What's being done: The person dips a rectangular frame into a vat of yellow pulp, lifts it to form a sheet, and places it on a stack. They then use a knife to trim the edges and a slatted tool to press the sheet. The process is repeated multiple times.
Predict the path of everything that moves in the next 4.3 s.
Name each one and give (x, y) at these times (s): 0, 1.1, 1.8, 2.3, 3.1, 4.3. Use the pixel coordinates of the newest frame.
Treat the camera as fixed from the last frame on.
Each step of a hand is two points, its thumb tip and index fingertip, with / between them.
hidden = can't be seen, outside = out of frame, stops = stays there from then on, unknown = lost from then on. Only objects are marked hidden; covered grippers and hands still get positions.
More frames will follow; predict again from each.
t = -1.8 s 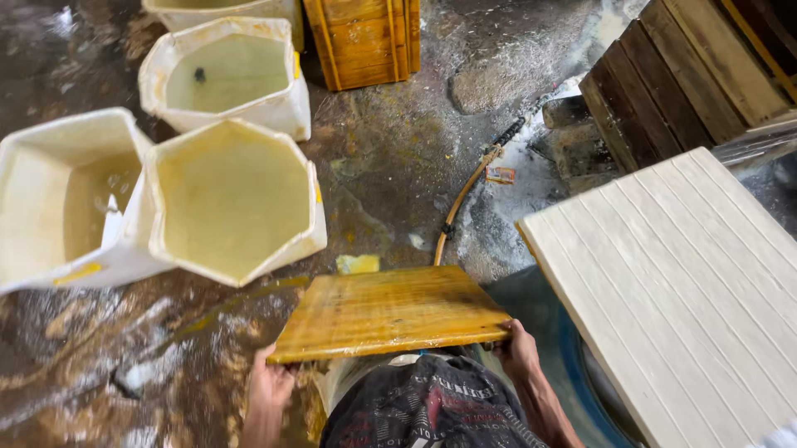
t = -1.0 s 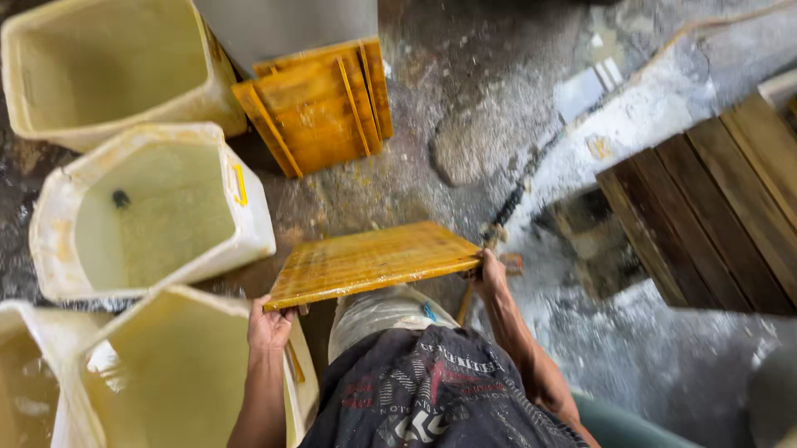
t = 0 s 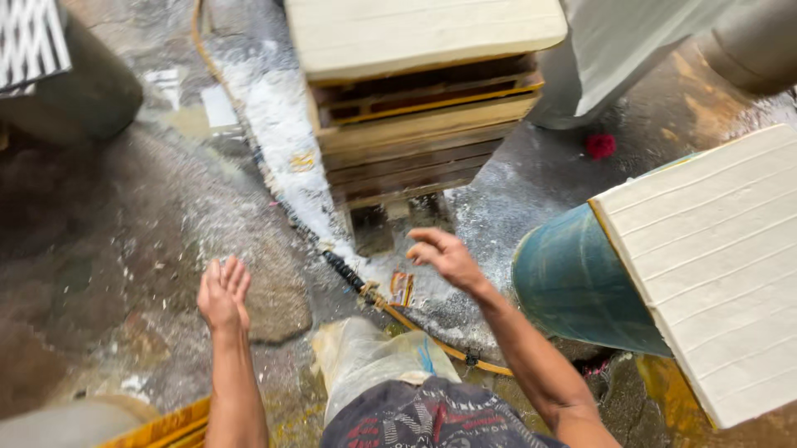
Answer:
white square slab on a board: (423, 31) (400, 17) (662, 145) outside outside outside
left hand: (207, 265)/(214, 257) outside (467, 68)/(468, 65) outside outside outside
right hand: (419, 249)/(411, 237) outside outside outside outside outside

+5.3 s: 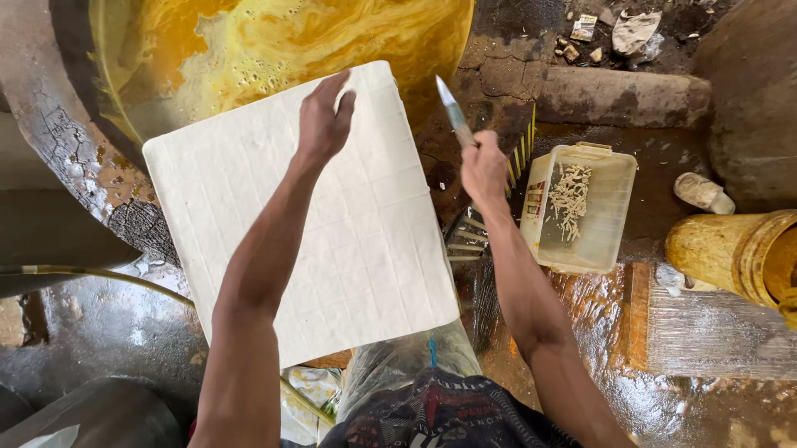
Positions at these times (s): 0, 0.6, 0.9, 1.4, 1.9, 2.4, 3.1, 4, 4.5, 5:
wooden-handled knife: (457, 118) (428, 134) (446, 193) (474, 292) (589, 269) (323, 229) (192, 187) (255, 363) (298, 377) (356, 349)
left hand: (350, 92)/(345, 70) (414, 104)/(400, 109) (430, 161)/(418, 160) (461, 255)/(451, 246) (563, 226)/(584, 198) (178, 167)/(181, 158) (204, 132)/(213, 131) (253, 304)/(262, 305) (286, 343)/(291, 339) (313, 337)/(320, 333)
right hand: (471, 146)/(476, 143) (442, 151)/(446, 145) (460, 212)/(464, 208) (484, 312)/(487, 306) (587, 288)/(574, 284) (334, 257)/(326, 247) (193, 194)/(209, 202) (259, 378)/(273, 370) (331, 382)/(332, 368) (379, 353)/(384, 333)

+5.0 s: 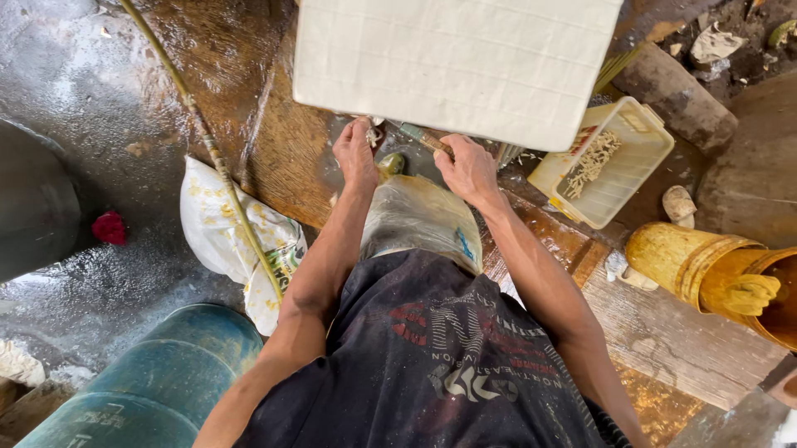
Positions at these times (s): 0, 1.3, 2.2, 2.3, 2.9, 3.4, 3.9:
wooden-handled knife: (421, 137) (633, 314) hidden hidden hidden hidden (600, 57)
slatted metal cutting frame: (513, 152) (513, 152) (470, 221) (431, 253) (201, 339) (302, 164) outside
left hand: (364, 117)/(371, 118) (513, 133)/(479, 132) (499, 205)/(494, 195) (466, 232)/(451, 226) outside (182, 242)/(188, 236) outside
right hand: (438, 154)/(446, 141) (631, 323)/(640, 319) (536, 183)/(537, 188) (511, 178)/(513, 184) (370, 160)/(366, 164) (466, 153)/(475, 143) (588, 70)/(596, 73)

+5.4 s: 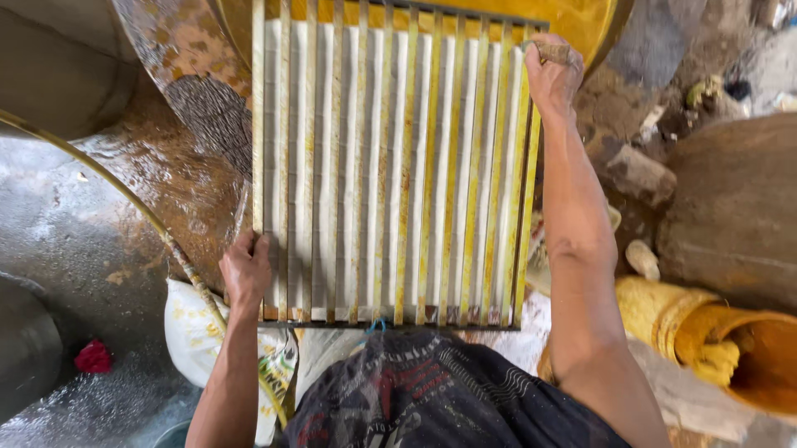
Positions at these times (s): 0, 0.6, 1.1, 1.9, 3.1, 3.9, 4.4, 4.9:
wooden-handled knife: (548, 52) (563, 253) (539, 195) (502, 107) (477, 135) (454, 138) (440, 91) (426, 45)
left hand: (262, 237)/(259, 239) (270, 272)/(261, 273) (271, 283)/(257, 273) (275, 293)/(259, 274) (278, 288)/(267, 263) (281, 286)/(270, 259) (283, 291)/(270, 259) (283, 298)/(269, 267)
right hand: (533, 46)/(535, 37) (539, 238)/(534, 239) (516, 132)/(517, 140) (495, 111)/(493, 121) (475, 136)/(480, 153) (450, 142)/(451, 152) (425, 276)/(429, 288) (407, 53)/(411, 58)

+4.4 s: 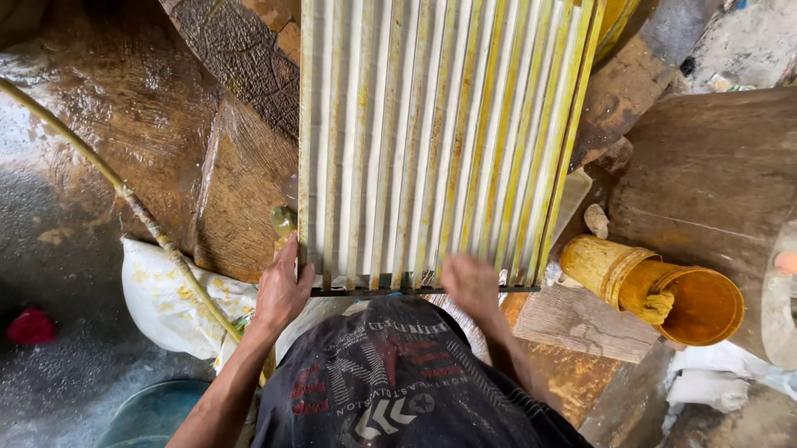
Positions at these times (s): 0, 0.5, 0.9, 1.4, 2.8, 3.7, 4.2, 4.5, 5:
wooden-handled knife: (494, 62) (484, 6) hidden hidden hidden hidden (467, 320) (445, 292) (613, 233)
slatted metal cutting frame: (436, 139) (438, 141) (437, 134) (440, 139) (441, 126) (447, 130) (440, 133) (436, 138) (480, 114)
left hand: (308, 267)/(288, 232) (310, 275)/(290, 241) (310, 271)/(295, 239) (311, 268)/(297, 235) (315, 238)/(304, 205) (315, 233)/(307, 198) outside outside outside/(241, 12)
right hand: (453, 250)/(455, 262) (462, 13)/(461, 18) (438, 219)/(440, 224) (417, 169)/(425, 181) (372, 46)/(380, 65) (325, 211)/(338, 226) (471, 300)/(458, 297) (436, 279)/(429, 277) (596, 224)/(587, 220)

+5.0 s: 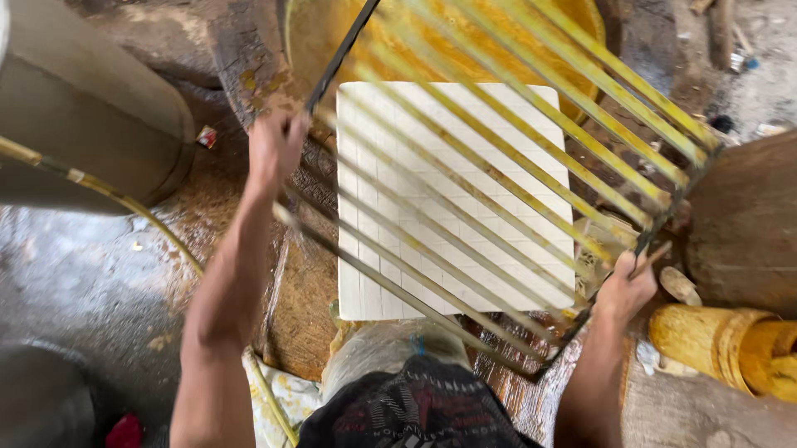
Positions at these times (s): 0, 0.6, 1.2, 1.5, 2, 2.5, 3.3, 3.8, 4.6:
wooden-handled knife: (648, 261) (573, 176) (629, 148) (445, 267) (413, 269) (527, 233) (543, 221) (475, 221) (460, 204)
slatted metal cutting frame: (479, 174) (438, 200) (461, 208) (443, 198) (451, 190) (452, 194) (443, 200) (453, 202) (449, 207)
left hand: (305, 117)/(301, 137) (293, 252)/(295, 260) (323, 311)/(314, 315) (429, 298)/(394, 302) (427, 284)/(389, 291) (427, 282)/(388, 291) (428, 292)/(393, 298) (444, 376)/(427, 383) (438, 298)/(405, 300)
right hand: (625, 254)/(618, 255) (566, 184)/(566, 190) (623, 142)/(604, 144) (439, 268)/(428, 267) (405, 281)/(399, 278) (493, 252)/(502, 249) (510, 241)/(522, 235) (452, 232)/(461, 232) (442, 214)/(452, 213)

